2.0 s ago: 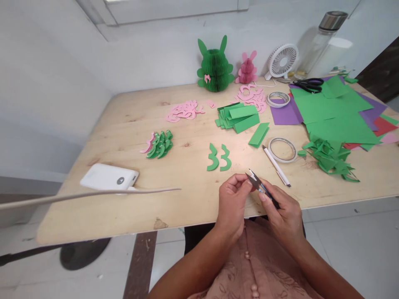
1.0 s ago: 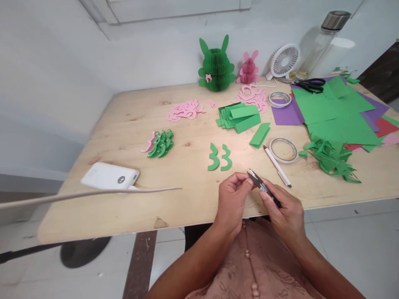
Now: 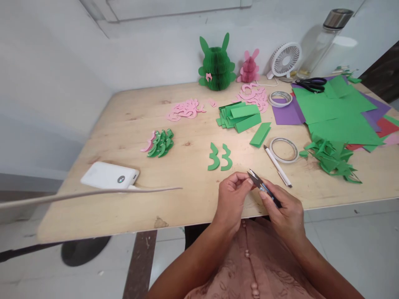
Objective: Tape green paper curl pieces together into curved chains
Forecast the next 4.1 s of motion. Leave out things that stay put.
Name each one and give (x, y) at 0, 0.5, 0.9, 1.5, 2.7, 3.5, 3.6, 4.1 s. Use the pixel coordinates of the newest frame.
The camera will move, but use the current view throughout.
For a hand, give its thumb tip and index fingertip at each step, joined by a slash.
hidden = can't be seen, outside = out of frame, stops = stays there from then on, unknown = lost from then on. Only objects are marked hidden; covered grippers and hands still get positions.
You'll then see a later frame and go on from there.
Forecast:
black and blue thread snips: (265, 189) (266, 190) (266, 192) (269, 188) (302, 170) (303, 176) stops
small white tape piece: (252, 174) (252, 176) (252, 177) (253, 180) (248, 180) (203, 170) (207, 165) (210, 163)
left hand: (257, 179)/(255, 182) (257, 180)/(255, 184) (257, 181)/(256, 184) (258, 180)/(256, 183) (248, 182)/(246, 183) (204, 175)/(203, 169) (206, 172)/(205, 165) (211, 174)/(212, 158)
right hand: (262, 194)/(258, 181) (262, 196)/(258, 183) (263, 197)/(259, 184) (265, 195)/(262, 181) (297, 173)/(302, 163) (313, 178)/(324, 162) stops

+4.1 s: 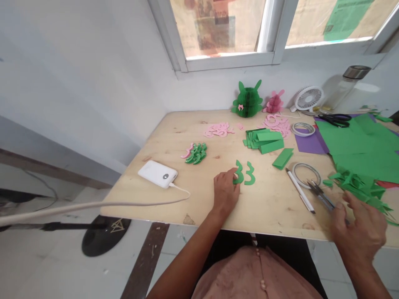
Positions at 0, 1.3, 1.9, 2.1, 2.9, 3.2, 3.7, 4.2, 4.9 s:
small white tape piece: (236, 175) (230, 170) (235, 166) (236, 165) (238, 169) (238, 170) stops
left hand: (235, 186)/(239, 171) (226, 172)/(227, 172) (233, 166)/(233, 168) (234, 166)/(234, 168) (237, 167)/(237, 171) (237, 169)/(237, 173) (237, 169)/(237, 173) (238, 171)/(238, 175) (233, 174)/(235, 177)
right hand: (339, 205)/(348, 192) (265, 182)/(261, 176) (243, 165)/(241, 168) (241, 165)/(239, 168) (241, 169)/(241, 174) (240, 170)/(242, 175) stops

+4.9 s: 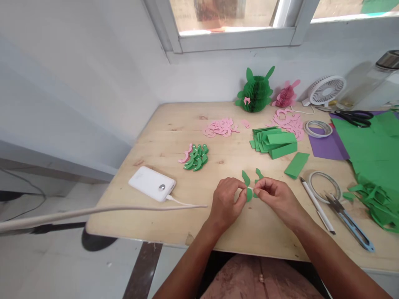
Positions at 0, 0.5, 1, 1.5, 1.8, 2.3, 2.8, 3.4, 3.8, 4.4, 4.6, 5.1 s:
small white tape piece: (251, 189) (248, 185) (249, 186) (253, 179) (249, 175) (244, 172) stops
left hand: (244, 191)/(246, 194) (242, 188)/(244, 190) (243, 189)/(247, 192) (245, 191)/(249, 191) (251, 196)/(252, 192) (253, 197)/(252, 192) (252, 197)/(252, 189) stops
right hand: (253, 191)/(256, 194) (253, 185)/(252, 188) (251, 187)/(253, 191) (254, 179)/(254, 182) (252, 176)/(251, 179) (248, 174)/(248, 178) stops

